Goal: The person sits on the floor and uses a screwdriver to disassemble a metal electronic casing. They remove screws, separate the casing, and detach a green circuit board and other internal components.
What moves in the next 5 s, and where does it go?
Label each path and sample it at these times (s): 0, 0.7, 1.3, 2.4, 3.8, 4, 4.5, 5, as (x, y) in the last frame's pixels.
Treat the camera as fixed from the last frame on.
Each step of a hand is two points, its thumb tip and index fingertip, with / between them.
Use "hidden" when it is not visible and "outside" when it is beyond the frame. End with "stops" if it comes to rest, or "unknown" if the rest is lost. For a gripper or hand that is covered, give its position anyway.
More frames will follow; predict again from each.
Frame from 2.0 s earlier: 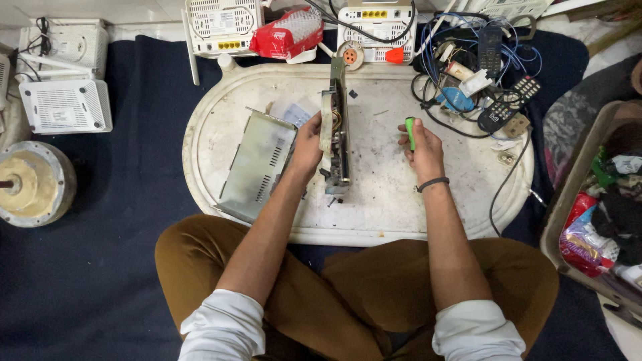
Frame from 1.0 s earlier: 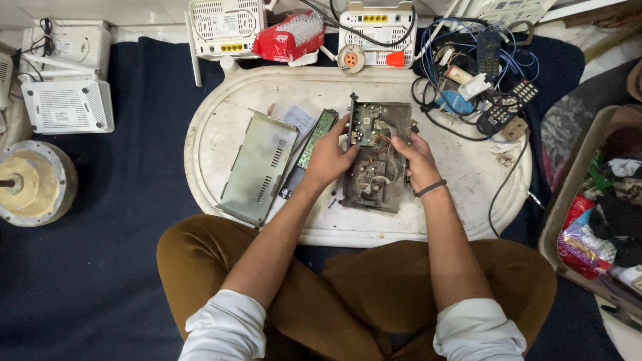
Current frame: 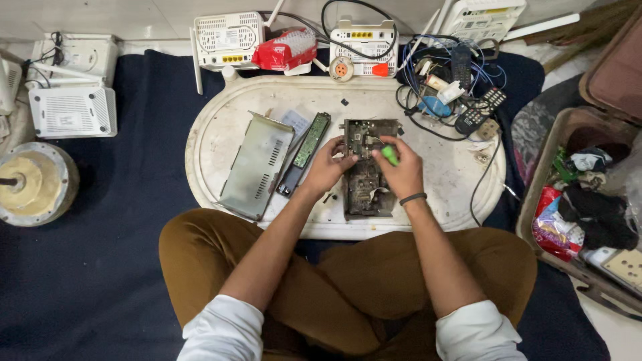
green-handled screwdriver: (387, 154) (383, 151) (394, 148) (408, 153) (387, 151) (385, 153) (399, 145) (387, 156)
green circuit board with connectors: (363, 140) (364, 143) (371, 142) (388, 133) (374, 155) (372, 156) (365, 155) (361, 154)
left hand: (355, 158)/(349, 139) (358, 160)/(353, 140) (364, 159)/(361, 138) (348, 154)/(345, 139) (364, 177)/(368, 128) (371, 184)/(369, 129) (371, 180)/(365, 127) (367, 180)/(369, 130)
right hand: (375, 153)/(383, 141) (369, 154)/(380, 146) (374, 146)/(382, 143) (398, 138)/(398, 137) (379, 153)/(373, 154) (375, 155)/(369, 155) (379, 149)/(379, 145) (375, 155)/(380, 146)

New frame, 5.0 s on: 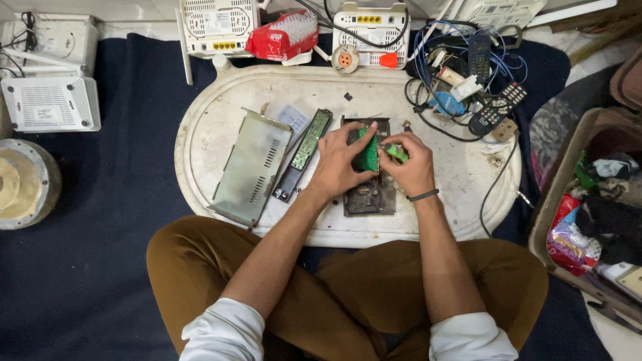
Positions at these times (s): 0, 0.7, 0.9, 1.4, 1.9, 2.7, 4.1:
green-handled screwdriver: (395, 153) (393, 154) (393, 156) (410, 146) (413, 146) (415, 149) (407, 167)
left hand: (372, 179)/(377, 126) (369, 174)/(379, 127) (369, 174)/(380, 127) (378, 174)/(373, 119) (375, 174)/(378, 123) (374, 173)/(378, 133) (339, 172)/(372, 124)

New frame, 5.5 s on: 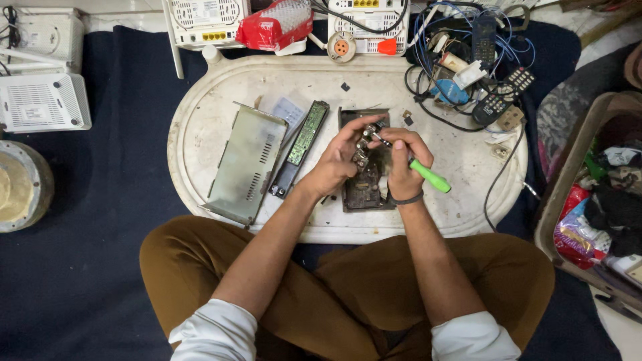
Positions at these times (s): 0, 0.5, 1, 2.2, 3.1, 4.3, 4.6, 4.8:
green-handled screwdriver: (413, 164) (423, 160) (427, 158) (423, 160) (422, 159) (425, 146) stops
left hand: (353, 176)/(379, 119) (370, 152)/(383, 125) (374, 159)/(383, 128) (372, 160)/(382, 133) (372, 160)/(377, 131) (372, 159)/(375, 128) (374, 159)/(378, 129) (371, 163)/(380, 132)
right hand: (398, 140)/(388, 139) (409, 140)/(397, 140) (411, 140)/(398, 141) (404, 141)/(393, 142) (402, 140)/(390, 144) (398, 127)/(389, 137) stops

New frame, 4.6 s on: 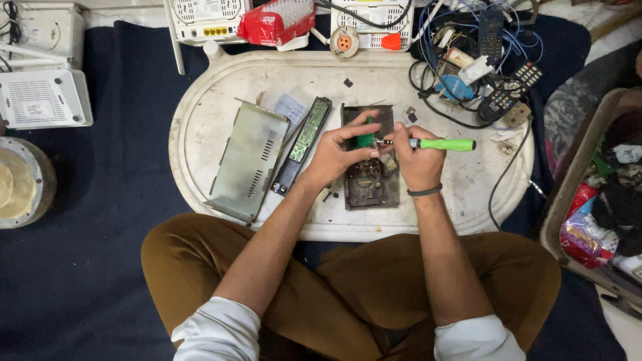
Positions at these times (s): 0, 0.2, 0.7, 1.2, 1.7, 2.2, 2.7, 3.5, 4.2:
green-handled screwdriver: (426, 143) (429, 140) (425, 133) (422, 128) (422, 125) (381, 136) (368, 122) stops
green circuit board with connectors: (365, 138) (364, 142) (365, 147) (371, 151) (357, 129) (344, 135) (353, 139) (359, 147) (358, 151)
left hand: (375, 157)/(379, 126) (372, 161)/(382, 130) (372, 158)/(383, 136) (375, 163)/(389, 143) (353, 126)/(357, 103) (339, 118)/(348, 107) (357, 123)/(358, 112) (366, 134)/(365, 118) (368, 137)/(367, 122)
right hand: (397, 124)/(391, 138) (399, 124)/(392, 138) (398, 124)/(392, 140) (398, 127)/(392, 143) (401, 123)/(399, 142) (381, 150)/(393, 144) (381, 133)/(380, 129) (377, 148)/(379, 138) (374, 154)/(376, 142)

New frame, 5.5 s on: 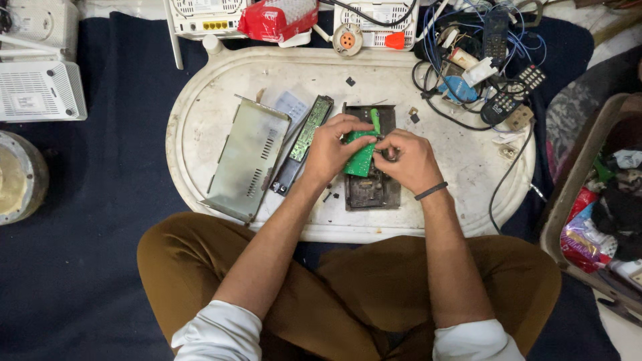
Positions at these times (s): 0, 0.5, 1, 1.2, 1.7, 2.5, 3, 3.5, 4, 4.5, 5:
green-handled screwdriver: (376, 123) (376, 123) (376, 123) (376, 123) (376, 123) (376, 123) (376, 123) (376, 123) (376, 123) (382, 143) (408, 135)
green circuit board with connectors: (360, 152) (358, 152) (359, 150) (372, 135) (372, 142) (374, 143) (372, 142) (371, 139) (345, 127) (343, 129) (342, 132)
left hand: (372, 142)/(370, 127) (369, 139)/(368, 124) (370, 135)/(371, 121) (379, 154)/(376, 105) (361, 173)/(384, 106) (368, 177)/(393, 107) (370, 172)/(386, 112) (365, 170)/(382, 109) (353, 131)/(358, 95) (347, 136)/(355, 99) (344, 133)/(353, 105)
right hand: (376, 155)/(381, 149) (370, 157)/(377, 151) (374, 153)/(377, 145) (388, 137)/(389, 127) (383, 144)/(386, 131) (383, 142)/(386, 135) (380, 141)/(385, 133) (380, 137)/(380, 128) (395, 146)/(397, 130) (386, 148)/(390, 136) (397, 136)/(407, 128)

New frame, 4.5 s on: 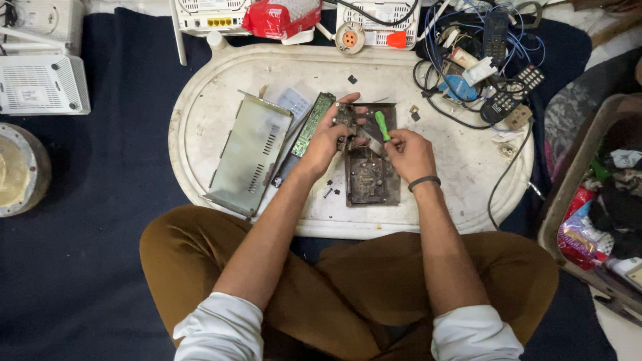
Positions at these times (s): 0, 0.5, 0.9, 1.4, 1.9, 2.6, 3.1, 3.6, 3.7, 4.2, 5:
green-handled screwdriver: (386, 135) (409, 127) (434, 120) (401, 126) (385, 144) (378, 153) (380, 162) stops
green circuit board with connectors: (345, 126) (344, 130) (353, 131) (357, 134) stops
left hand: (349, 133)/(357, 97) (346, 130)/(355, 103) (361, 125)/(366, 109) (344, 113)/(365, 106) (340, 127)/(360, 103) (350, 120)/(372, 116) (349, 123)/(363, 106) stops
right hand: (387, 146)/(391, 135) (398, 134)/(408, 126) (442, 113)/(427, 111) (429, 115)/(401, 107) (399, 142)/(385, 114) (368, 143)/(366, 131) stops

